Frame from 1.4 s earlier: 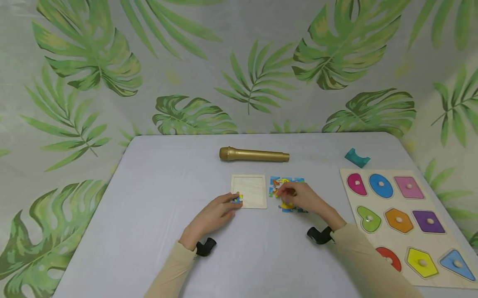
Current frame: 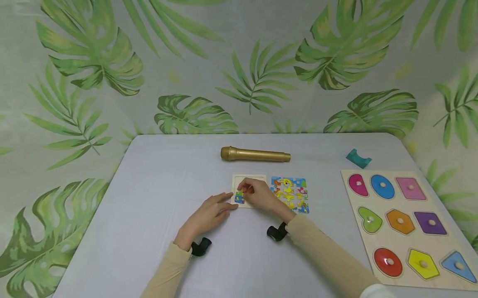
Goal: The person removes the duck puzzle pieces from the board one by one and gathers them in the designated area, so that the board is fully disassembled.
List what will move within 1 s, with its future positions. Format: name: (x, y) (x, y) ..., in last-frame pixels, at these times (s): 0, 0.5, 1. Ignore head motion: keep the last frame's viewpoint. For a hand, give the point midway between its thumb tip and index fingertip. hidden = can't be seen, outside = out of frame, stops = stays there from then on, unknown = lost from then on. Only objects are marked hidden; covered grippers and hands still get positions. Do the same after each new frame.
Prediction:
blue and green jigsaw piece: (240, 197) (263, 194) (274, 201)
right hand: (246, 192) (267, 188) (278, 194)

